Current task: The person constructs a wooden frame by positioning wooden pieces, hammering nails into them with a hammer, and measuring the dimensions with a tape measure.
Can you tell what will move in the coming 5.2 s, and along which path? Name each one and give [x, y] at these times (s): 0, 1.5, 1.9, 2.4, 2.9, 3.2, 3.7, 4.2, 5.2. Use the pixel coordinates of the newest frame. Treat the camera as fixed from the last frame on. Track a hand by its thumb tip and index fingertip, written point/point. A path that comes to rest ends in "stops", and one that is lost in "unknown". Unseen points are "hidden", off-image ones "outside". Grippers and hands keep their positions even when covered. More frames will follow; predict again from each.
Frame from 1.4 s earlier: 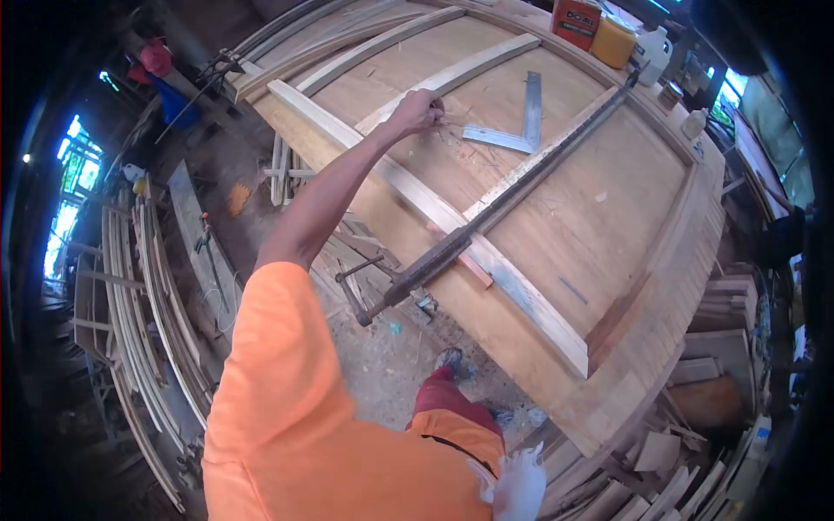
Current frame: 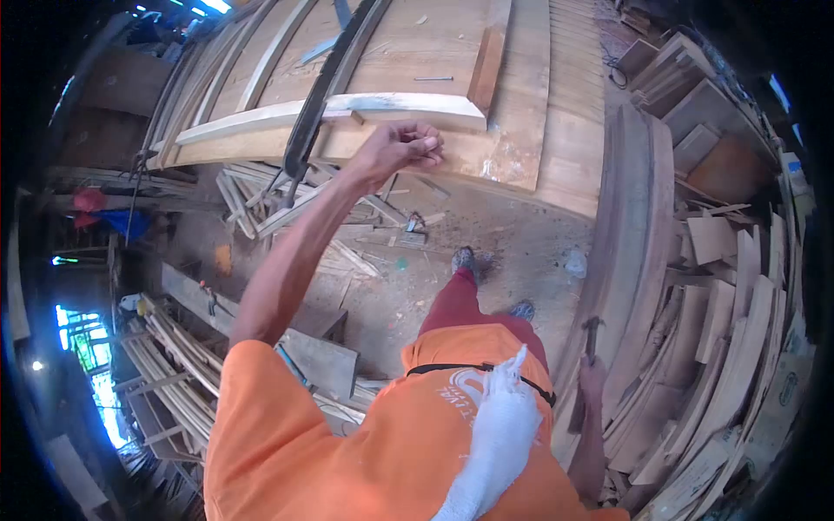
claw hammer with wooden handle: [586, 371] [499, 209] [497, 205] [500, 204] [500, 201] [498, 201] [514, 188] [510, 209] [524, 192]
small metal nail: [427, 143] [474, 134] [474, 134] [475, 136] [474, 135] [472, 134] hidden hidden hidden
left hand: [435, 138]/[439, 139] [473, 130]/[451, 113] [473, 129]/[452, 110] [473, 128]/[453, 112] [475, 126]/[454, 110] [475, 126]/[452, 110] [477, 125]/[452, 107] [477, 122]/[454, 109] [502, 75]/[492, 46]
right hand: [585, 352]/[586, 359] [515, 244]/[531, 217] [513, 234]/[527, 205] [513, 235]/[528, 205] [515, 230]/[527, 199] [516, 226]/[520, 196] [528, 226]/[516, 193] [529, 237]/[519, 195] [541, 162]/[519, 161]

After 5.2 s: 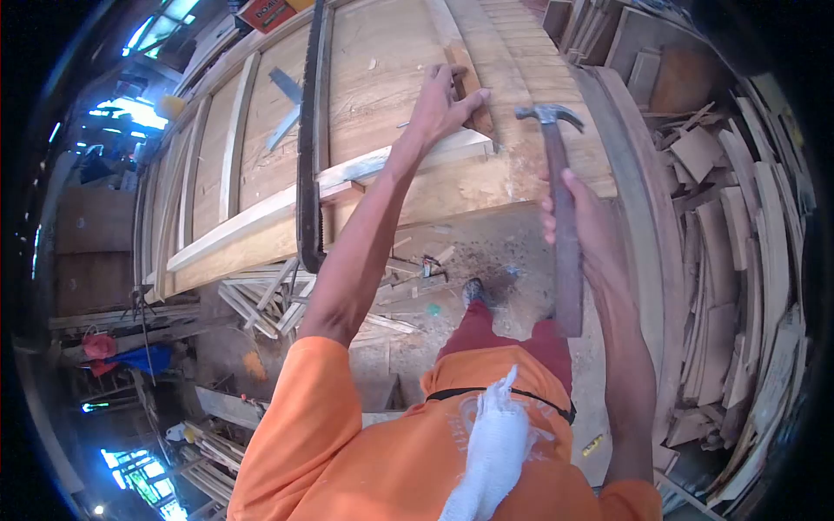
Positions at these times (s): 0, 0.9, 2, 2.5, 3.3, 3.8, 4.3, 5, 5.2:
claw hammer with wooden handle: [563, 202] [559, 196] [569, 203] [550, 206] [535, 206] [527, 205] [528, 206] [535, 218] [592, 215]
left hand: [488, 92]/[462, 65] [465, 156]/[452, 106] [476, 158]/[477, 93] [477, 156]/[480, 96] [482, 157]/[492, 108] [471, 128]/[491, 109] stops
right hand: [569, 166]/[544, 173] [556, 162]/[533, 176] [574, 177]/[549, 193] [558, 168]/[536, 188] [541, 178]/[518, 198] [536, 178]/[515, 198] [537, 176]/[514, 196] [541, 195]/[522, 213] [602, 194]/[570, 201]

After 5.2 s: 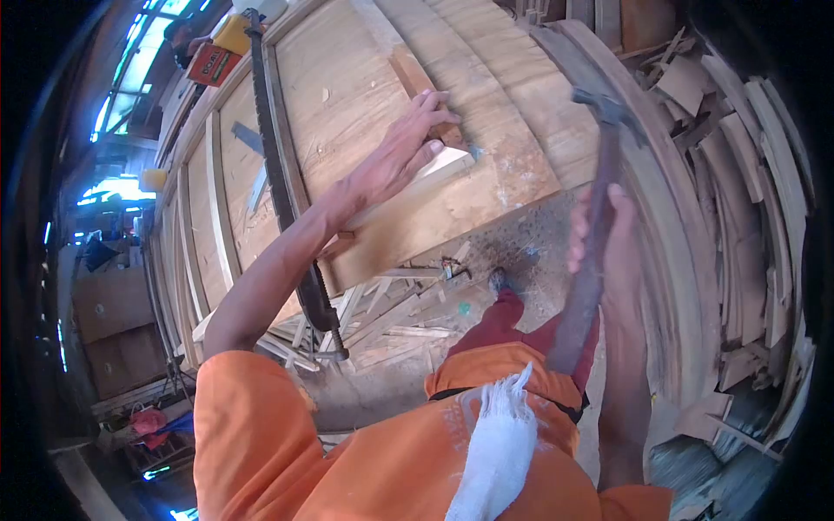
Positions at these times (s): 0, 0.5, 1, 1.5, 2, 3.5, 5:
claw hammer with wooden handle: [599, 215] [619, 267] [566, 187] [585, 245] [561, 195] [618, 284] [571, 8]
left hand: [444, 143]/[455, 115] [407, 126]/[416, 95] [451, 100]/[394, 72] [450, 103]/[392, 72] [444, 98]/[387, 69] [349, 83]/[330, 98] [326, 120]/[346, 134]
right hand: [606, 188]/[572, 204] [613, 292]/[616, 267] [595, 212]/[544, 183] [611, 238]/[553, 234] [589, 218]/[536, 201] [633, 312]/[606, 266] [593, 1]/outside

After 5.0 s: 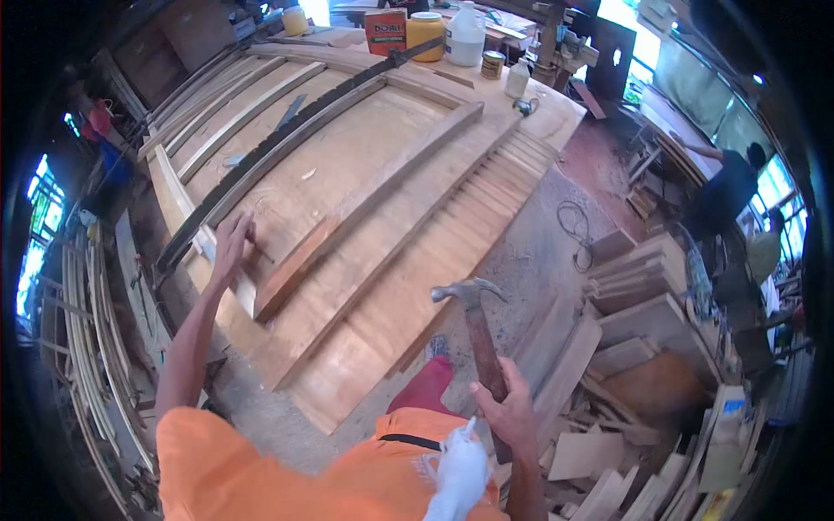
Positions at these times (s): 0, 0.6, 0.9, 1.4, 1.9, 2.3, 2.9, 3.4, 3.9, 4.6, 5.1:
claw hammer with wooden handle: [485, 354] [521, 92] [511, 105] [505, 97] [448, 106] [344, 145] stops
black and yellow tape measure: [524, 107] [524, 107] [524, 107] [524, 107] [524, 107] [524, 107] [524, 107] [522, 104] [483, 77] [363, 142] [345, 145]
left hand: [248, 210]/[251, 227] [371, 217]/[347, 184] [374, 199]/[345, 181] [356, 207]/[340, 190] [349, 185]/[329, 179] [431, 176]/[432, 161] [469, 150]/[481, 159] [557, 102]/[550, 98] [478, 77]/[468, 74] [357, 173]/[356, 182] [338, 148]/[315, 146]
right hand: [474, 382]/[484, 364] [537, 102]/[527, 74] [535, 102]/[517, 80] [537, 92]/[518, 71] [473, 92]/[452, 89] [353, 136]/[331, 129] [577, 70]/[571, 72] [522, 104]/[516, 89] [480, 48]/[466, 68] [353, 111]/[332, 142] [352, 155]/[317, 137]

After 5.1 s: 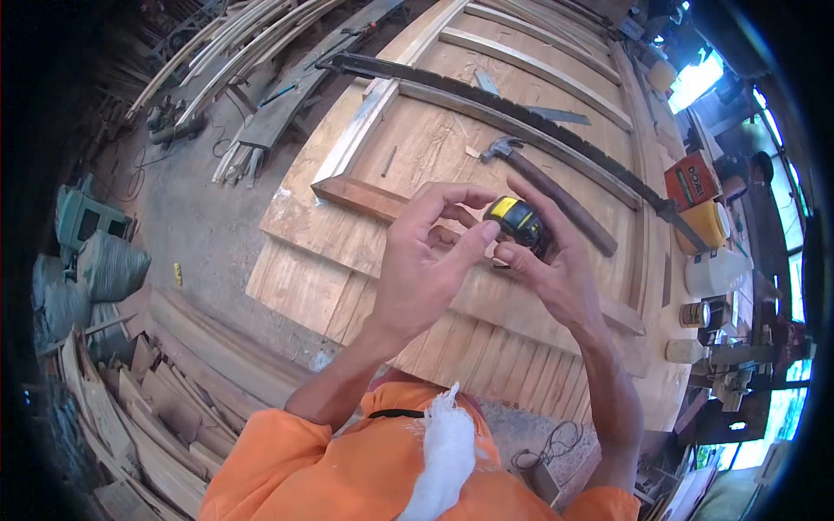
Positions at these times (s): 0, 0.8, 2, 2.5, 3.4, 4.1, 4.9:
black and yellow tape measure: [516, 223] [540, 223] [643, 282] [650, 257] [688, 320] [684, 319] [681, 322]
left hand: [492, 226]/[487, 190] [486, 236]/[484, 214] [340, 127]/[340, 130] [339, 136]/[337, 136] [325, 132]/[325, 134] [320, 133]/[319, 134] [317, 132]/[317, 134]
right hand: [497, 244]/[511, 181] [569, 201]/[516, 202] [634, 303]/[632, 279] [640, 273]/[638, 254] [675, 315]/[677, 318] stops

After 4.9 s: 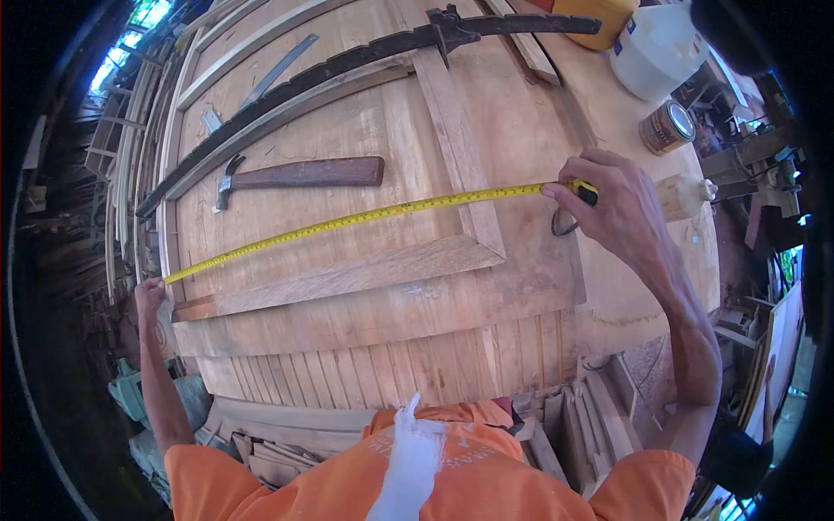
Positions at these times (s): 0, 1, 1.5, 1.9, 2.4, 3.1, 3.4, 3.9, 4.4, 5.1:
claw hammer with wooden handle: [297, 175] [297, 175] [297, 175] [297, 175] [297, 175] [297, 175] [282, 181] [589, 381] [570, 343] [556, 325]
black and yellow tape measure: [585, 193] [583, 189] [580, 186] [406, 273] [623, 375] [636, 259] stops
left hand: [162, 276]/[164, 275] [162, 277]/[164, 275] [162, 276]/[165, 275] [144, 288]/[149, 289] [180, 378]/[173, 355] [205, 407]/[206, 407] [254, 434]/[252, 423] [376, 385]/[365, 345] [446, 296]/[425, 250] [437, 288]/[416, 250]
right hand: [553, 188]/[569, 183] [550, 188]/[569, 182] [550, 187]/[571, 181] [315, 273]/[343, 198] [650, 397]/[641, 350] [310, 198]/[320, 173] [281, 215]/[305, 189] [548, 448]/[596, 397] [582, 394]/[599, 344] [571, 371]/[574, 323]

